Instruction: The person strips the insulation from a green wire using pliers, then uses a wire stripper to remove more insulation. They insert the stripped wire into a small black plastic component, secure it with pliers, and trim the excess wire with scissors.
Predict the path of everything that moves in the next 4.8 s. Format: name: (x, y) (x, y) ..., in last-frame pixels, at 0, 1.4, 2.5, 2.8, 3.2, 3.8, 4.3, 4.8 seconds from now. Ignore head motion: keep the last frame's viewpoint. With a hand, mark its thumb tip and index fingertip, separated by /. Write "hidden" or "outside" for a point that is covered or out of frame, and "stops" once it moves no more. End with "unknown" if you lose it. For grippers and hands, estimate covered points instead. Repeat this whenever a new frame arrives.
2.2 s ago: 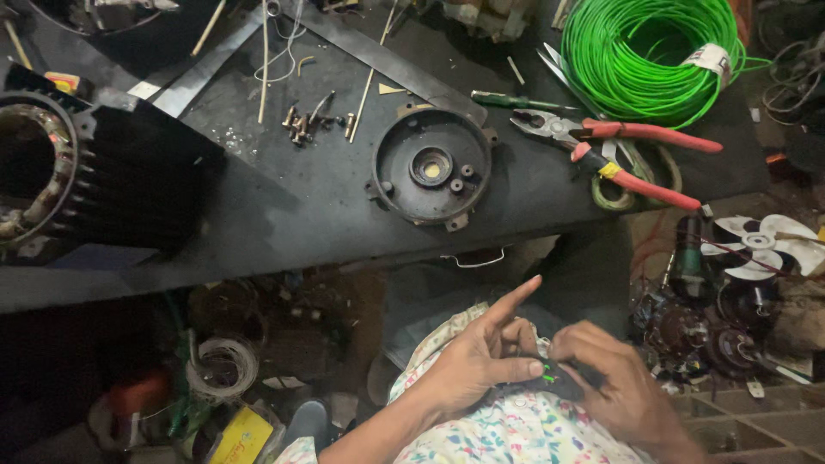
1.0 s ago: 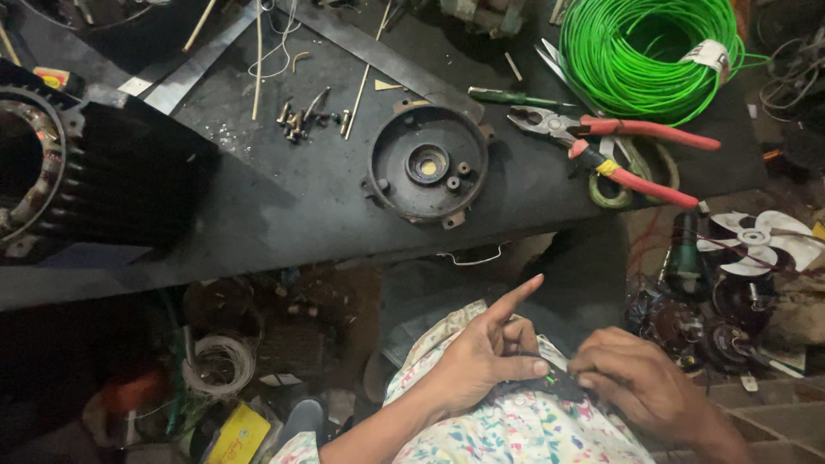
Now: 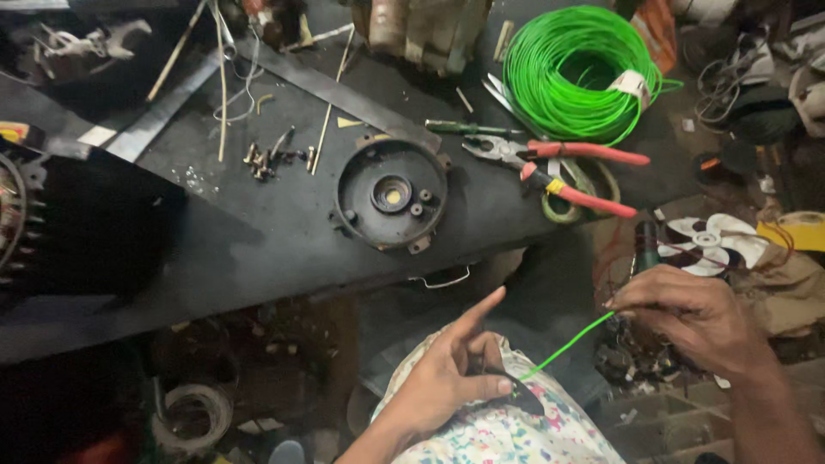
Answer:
small black plastic plate: (520, 393) (480, 332) (475, 336) (475, 335) (482, 305) (498, 298) (485, 311) (438, 309)
short green wire: (567, 345) (484, 268) (450, 266) (446, 264) (456, 246) (442, 260) (449, 359) (428, 327)
left hand: (510, 397)/(502, 294) (479, 328)/(461, 258) (473, 322)/(445, 252) (470, 315)/(443, 249) (472, 303)/(440, 243) (478, 339)/(426, 275) (481, 337)/(446, 264) (454, 315)/(396, 257)
right hand: (632, 320)/(617, 302) (520, 336)/(514, 299) (490, 317)/(478, 270) (489, 315)/(474, 266) (484, 357)/(502, 274) (552, 311)/(539, 286) (530, 261)/(510, 238) (461, 322)/(476, 291)

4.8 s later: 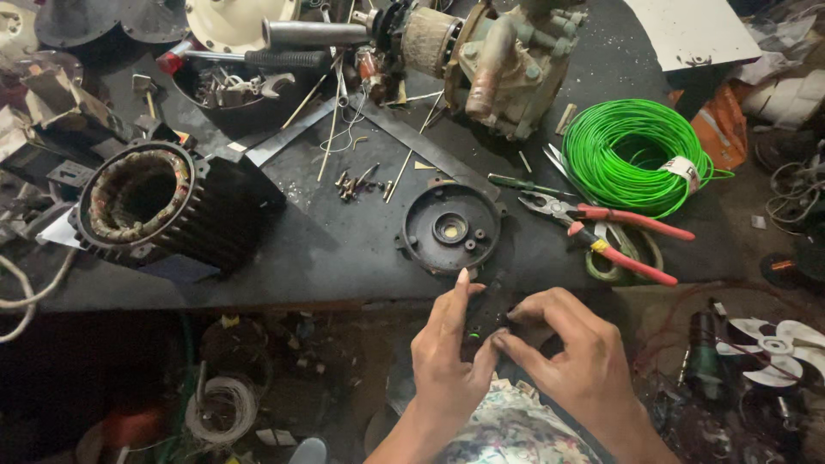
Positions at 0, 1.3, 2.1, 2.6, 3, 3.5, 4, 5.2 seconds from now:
small black plastic plate: (485, 322) (483, 314) (489, 351) (483, 357) (480, 354) (475, 354) (473, 353) (480, 351)
short green wire: (474, 336) hidden hidden (493, 376) (503, 397) (504, 396) (501, 399) (509, 398)
red-handled pliers: (590, 224) (590, 224) (590, 224) (590, 224) (583, 223) (598, 173) (570, 202) (570, 202)
green-handled scissors: (603, 228) (603, 228) (603, 228) (603, 228) (603, 228) (603, 228) (603, 228) (687, 288)
left hand: (497, 332)/(458, 269) (482, 318)/(482, 276) (500, 352)/(510, 326) (486, 327)/(499, 303) (476, 328)/(492, 293) (468, 319)/(495, 299) (468, 316)/(489, 296) (462, 303)/(488, 294)
right hand: (502, 339)/(519, 314) (491, 331)/(503, 318) (515, 370)/(524, 354) (599, 271)/(610, 222) (599, 258)/(606, 225) (604, 208)/(623, 179) (574, 269)/(594, 232) (724, 346)/(724, 292)

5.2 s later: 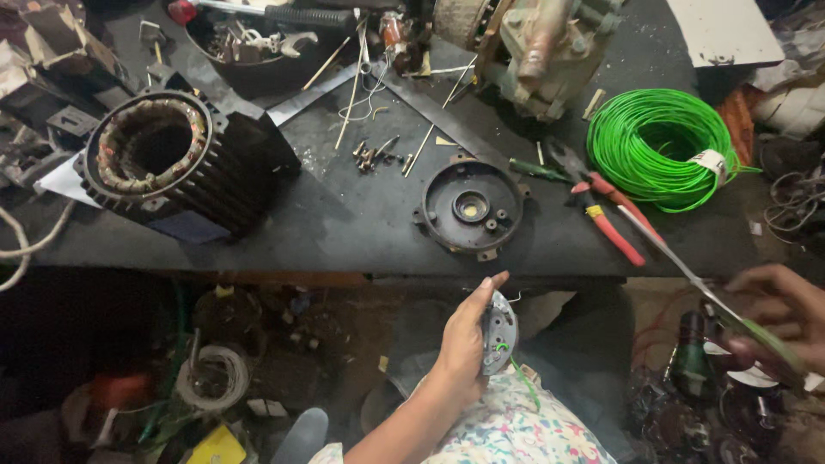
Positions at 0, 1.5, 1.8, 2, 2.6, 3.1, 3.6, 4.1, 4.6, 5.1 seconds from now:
small black plastic plate: (499, 334) (587, 354) (594, 354) (597, 352) (581, 336) (528, 329) (499, 318) (486, 324) (482, 312) (483, 309)
short green wire: (526, 382) (590, 373) (595, 374) (597, 373) (593, 373) (589, 374) (564, 396) (539, 420) (521, 383) (512, 349)
red-handled pliers: (593, 193) (593, 193) (593, 193) (593, 193) (593, 193) (593, 193) (593, 193) (601, 194) (604, 207) (623, 198)
green-handled scissors: (703, 286) (662, 371) (665, 375) (689, 373) (735, 338) (681, 154) (630, 203) stops
left hand: (485, 284)/(509, 277) (571, 288)/(592, 285) (580, 287)/(597, 287) (587, 290)/(597, 289) (610, 346)/(608, 300) (542, 329)/(532, 283) (519, 342)/(503, 273) (494, 339)/(501, 269) (507, 338)/(495, 256) (513, 340)/(485, 251)
right hand: (733, 346)/(738, 294) (662, 424)/(656, 365) (654, 421)/(662, 372) (654, 412)/(675, 374) (669, 373)/(720, 329) (690, 192)/(682, 151) (614, 227)/(626, 197) (605, 220)/(622, 206) (611, 235)/(626, 211) (611, 208)/(632, 201)

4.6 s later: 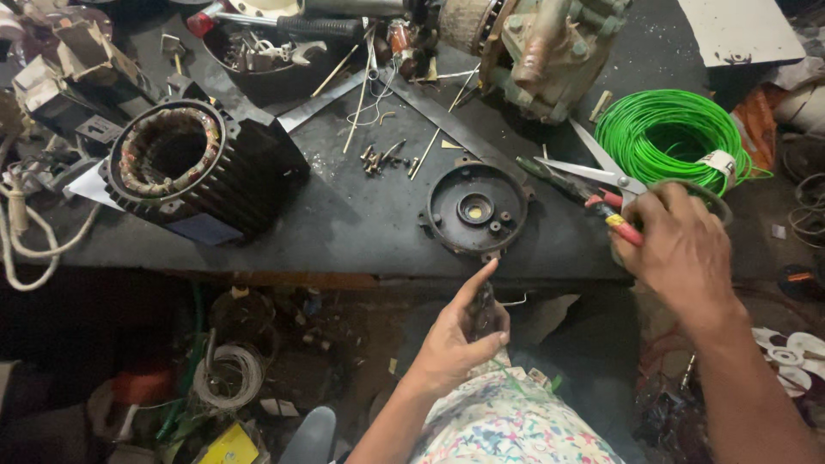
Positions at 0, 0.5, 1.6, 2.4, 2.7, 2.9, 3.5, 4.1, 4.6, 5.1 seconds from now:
small black plastic plate: (482, 316) (483, 312) (478, 308) (481, 316) (493, 319) (501, 321) (504, 321) (501, 321) (499, 315) (504, 319)
short green wire: (521, 387) (511, 353) (493, 349) (512, 422) (512, 427) (513, 427) (516, 425) (515, 425) (518, 420) (519, 431)
red-handled pliers: (608, 210) (629, 201) (720, 121) (616, 372) (583, 398) (586, 397) (587, 396) (584, 396) (582, 368) (591, 393)
left hand: (507, 341)/(496, 259) (513, 344)/(485, 255) (502, 331)/(476, 258) (496, 337)/(507, 273) (502, 354)/(520, 283) (506, 365)/(526, 288) (513, 370)/(536, 289) (510, 367)/(532, 290) (510, 351)/(526, 278) (511, 361)/(532, 283)
right hand: (615, 238)/(630, 213) (615, 211)/(637, 203) (704, 172)/(714, 144) (643, 427)/(611, 373) (630, 449)/(589, 393) (639, 452)/(594, 390) (650, 455)/(589, 398) (649, 454)/(586, 396) (622, 424)/(588, 362) (657, 443)/(605, 411)

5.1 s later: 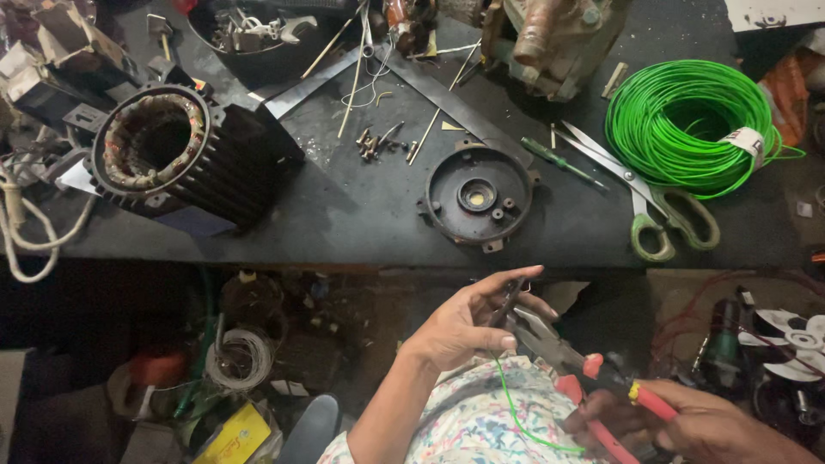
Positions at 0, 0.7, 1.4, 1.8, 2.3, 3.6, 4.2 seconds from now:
small black plastic plate: (505, 307) (504, 309) (500, 304) (500, 306) (516, 305) stops
short green wire: (518, 420) (517, 425) (526, 417) (532, 408) (539, 384) (542, 379) (543, 392)
red-handled pliers: (596, 380) (587, 382) (688, 182) (640, 139) (583, 156) stops
left hand: (512, 350)/(537, 270) (512, 353)/(541, 274) (511, 339)/(527, 259) (503, 322)/(523, 259) (524, 325)/(532, 258) (528, 326)/(536, 252) (524, 322)/(538, 263)
right hand: (662, 432)/(610, 397) (644, 443)/(590, 385) (691, 238)/(708, 197) (609, 211)/(625, 185) (534, 317)/(535, 295) (539, 314)/(546, 302) (532, 313)/(539, 300)

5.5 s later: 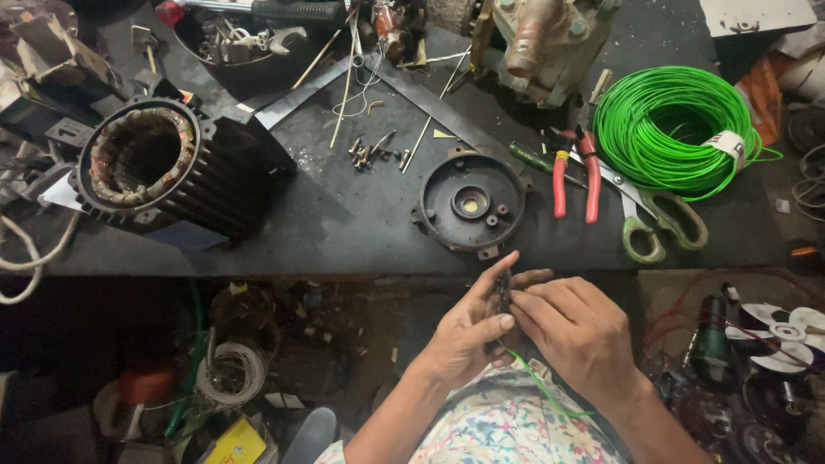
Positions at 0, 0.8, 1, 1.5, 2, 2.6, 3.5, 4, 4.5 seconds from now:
small black plastic plate: (503, 302) (502, 302) (504, 303) (507, 303) (514, 302) (518, 303) (517, 307) (497, 311) (485, 311)
short green wire: (545, 389) (545, 391) (547, 392) (547, 390) (551, 389) (552, 390) (564, 420) (533, 418) (529, 407)
red-handled pliers: (575, 161) (575, 161) (575, 161) (575, 161) (575, 161) (575, 161) (575, 161) (575, 161) (615, 172)
left hand: (509, 320)/(513, 254) (511, 319)/(519, 255) (511, 321)/(518, 257) (515, 321)/(525, 257) (518, 322)/(530, 259) (522, 322)/(536, 258) (514, 322)/(537, 262) (490, 299)/(522, 256) (478, 286)/(508, 256)
right hand: (518, 312)/(519, 295) (519, 317)/(516, 297) (522, 318)/(518, 296) (523, 307)/(524, 297) (530, 309)/(533, 296) (533, 309)/(538, 297) (537, 308)/(541, 294) (544, 211)/(577, 153) (620, 167)/(614, 151)

